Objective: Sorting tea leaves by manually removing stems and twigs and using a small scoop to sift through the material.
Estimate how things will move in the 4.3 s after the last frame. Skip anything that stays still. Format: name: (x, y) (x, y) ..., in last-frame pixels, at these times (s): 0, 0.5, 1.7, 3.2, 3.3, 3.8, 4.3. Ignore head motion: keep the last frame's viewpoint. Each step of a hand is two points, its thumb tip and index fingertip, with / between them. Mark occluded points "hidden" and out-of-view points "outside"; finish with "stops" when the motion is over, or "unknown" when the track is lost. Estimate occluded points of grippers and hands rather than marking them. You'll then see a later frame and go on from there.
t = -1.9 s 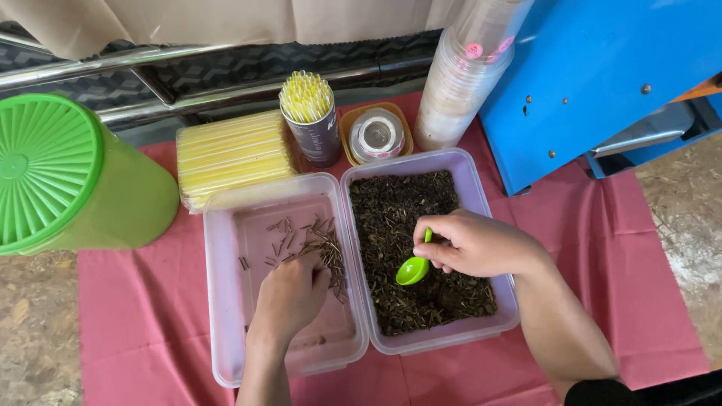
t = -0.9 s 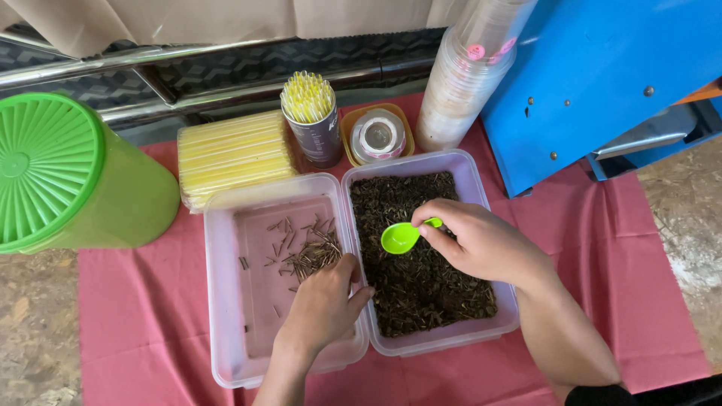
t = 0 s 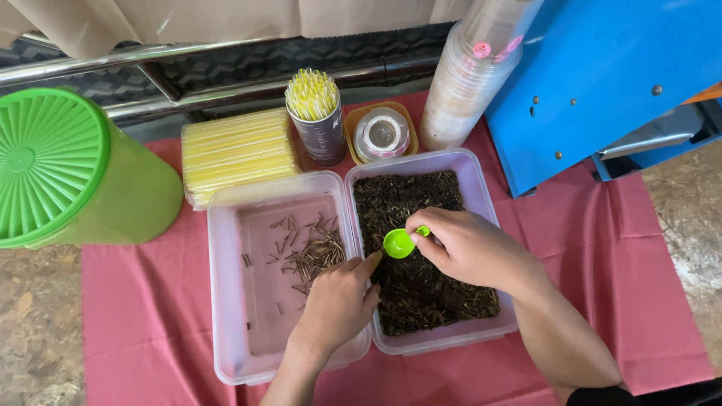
small green plastic scoop: (402, 241) (402, 230) (395, 231) (389, 242) (389, 241) (390, 239) (414, 211)
thin brown tea stem: hidden hidden (385, 237) (369, 249) (368, 250) (358, 251) hidden
left hand: (373, 286)/(381, 254) (373, 288)/(374, 252) (375, 285)/(369, 234) (361, 258)/(353, 269) (358, 253)/(353, 271) (349, 250)/(354, 255) (330, 252)/(338, 254)
right hand: (414, 237)/(412, 235) (417, 231)/(411, 222) (411, 230)/(407, 224) (413, 238)/(405, 232) (414, 238)/(406, 231) (414, 236)/(406, 230) (440, 206)/(430, 201)

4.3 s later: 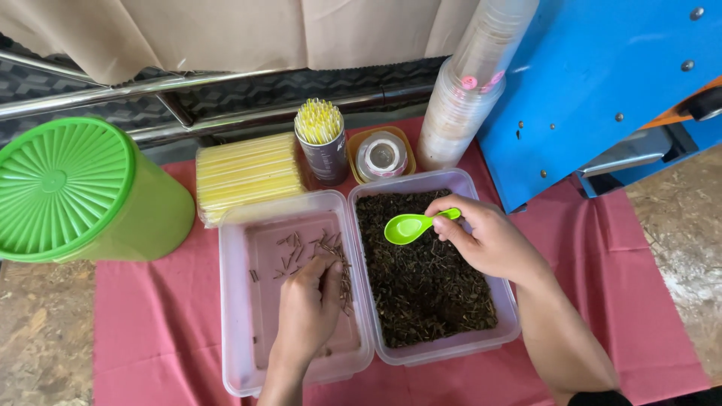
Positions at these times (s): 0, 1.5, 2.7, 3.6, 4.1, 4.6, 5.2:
small green plastic scoop: (413, 227) (422, 218) (399, 215) (417, 239) (417, 242) (400, 243) (409, 243)
left hand: (335, 267)/(342, 268) (378, 297)/(367, 300) stops
right hand: (437, 222)/(427, 217) (439, 216)/(427, 207) (419, 227)/(400, 218) (431, 236)/(420, 234) (431, 238)/(420, 236) (417, 247)/(408, 240) (422, 235)/(414, 232)

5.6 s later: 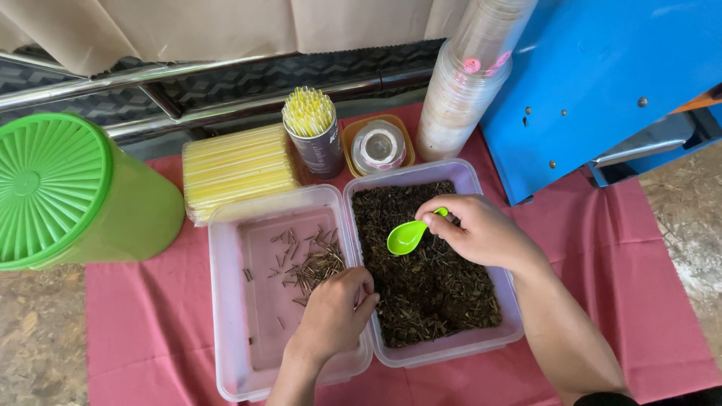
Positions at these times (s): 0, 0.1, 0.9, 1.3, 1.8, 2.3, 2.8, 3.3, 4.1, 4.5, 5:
small green plastic scoop: (410, 235) (410, 235) (403, 233) (396, 248) (388, 260) (388, 250) (392, 229) (423, 220) (391, 224) (389, 229) (397, 235)
thin brown tea stem: hidden hidden (382, 248) (378, 264) (372, 273) (363, 267) (356, 266) hidden hidden hidden hidden
left hand: (373, 299)/(368, 297) (373, 299)/(368, 297) (374, 297)/(368, 297) (378, 278)/(366, 281) (371, 277)/(360, 291) (362, 271)/(352, 296) (353, 273)/(357, 271) (323, 286)/(318, 294) (329, 285)/(325, 292) (328, 287)/(322, 295) (326, 290)/(322, 298)
right hand: (425, 219)/(415, 217) (422, 220)/(413, 218) (426, 213)/(414, 217) (418, 230)/(406, 231) (410, 246)/(397, 244) (413, 241)/(399, 234) (417, 233)/(405, 221) (440, 217)/(428, 206) (414, 235)/(396, 223) (413, 239)/(394, 228) (420, 242)/(403, 234)

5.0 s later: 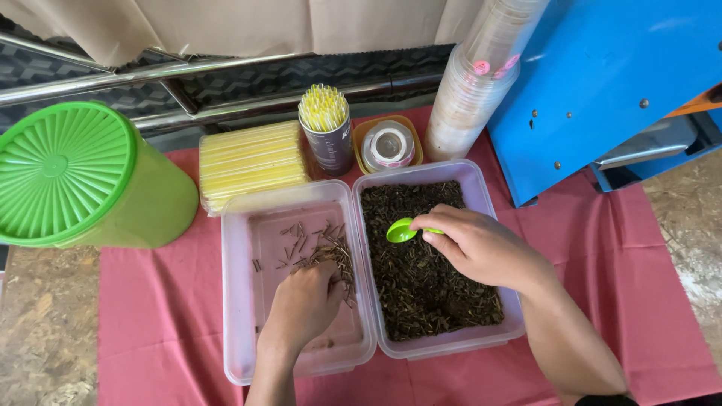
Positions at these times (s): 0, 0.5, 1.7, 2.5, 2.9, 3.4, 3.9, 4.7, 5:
small green plastic scoop: (404, 230) (430, 213) (434, 213) (450, 194) (431, 214) (440, 195) (431, 209) (394, 219) (397, 223)
left hand: (332, 283)/(328, 291) (342, 277)/(329, 288) (379, 291)/(372, 290) stops
right hand: (426, 237)/(409, 229) (449, 217)/(436, 205) (448, 208)/(440, 204) (461, 194)/(457, 187) (439, 212)/(429, 212) (453, 197)/(444, 185) (445, 209)/(433, 201) (420, 228)/(402, 214) (418, 226)/(404, 214)

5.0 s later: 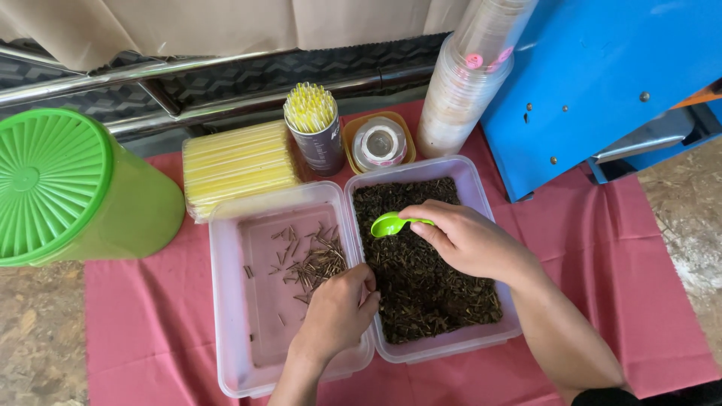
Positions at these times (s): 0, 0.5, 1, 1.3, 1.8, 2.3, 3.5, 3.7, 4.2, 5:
small green plastic scoop: (391, 224) (400, 225) (411, 216) (410, 218) (387, 212) (382, 229) (391, 238) (387, 240) (398, 228) (391, 249)
dark tea twig: hidden hidden hidden hidden hidden hidden hidden hidden (384, 242) (381, 267)
left hand: (373, 296)/(370, 292) (370, 297)/(370, 294) (374, 296)/(369, 292) (373, 297)/(369, 292) (376, 294)/(370, 268) (377, 294)/(369, 250) (377, 293)/(377, 255) (377, 293)/(379, 253) (379, 293)/(363, 234) (372, 271)/(367, 277)
right hand: (413, 228)/(398, 215) (423, 207)/(409, 210) (438, 194)/(425, 200) (439, 196)/(424, 203) (413, 220)/(397, 204) (407, 232)/(391, 218) (406, 234)/(398, 226) (403, 235)/(393, 230) (421, 205)/(409, 212) (411, 224)/(401, 235)

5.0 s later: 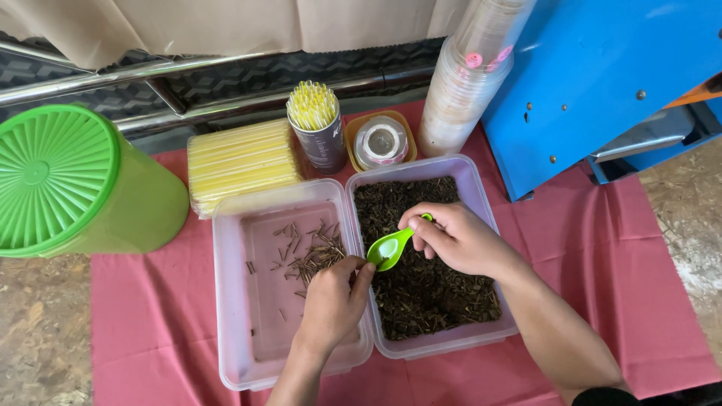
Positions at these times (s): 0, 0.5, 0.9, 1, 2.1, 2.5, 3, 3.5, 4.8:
small green plastic scoop: (391, 246) (396, 244) (422, 210) (428, 206) (424, 190) (429, 216) (414, 249) (434, 207) (427, 233)
dark tea twig: (381, 264) (381, 262) (353, 260) (351, 258) hidden hidden hidden hidden hidden
left hand: (372, 268)/(368, 274) (368, 267)/(365, 276) (346, 268)/(349, 266) (341, 266)/(341, 262) (322, 266)/(326, 255) (307, 262)/(301, 275) (371, 293)/(360, 288) stops
right hand: (411, 222)/(401, 232) (417, 217)/(406, 228) (446, 195)/(434, 197) (447, 199)/(439, 194) (448, 205)/(434, 183) (448, 213)/(437, 205) (417, 236)/(422, 239) (449, 200)/(444, 196) (439, 208)/(433, 214)

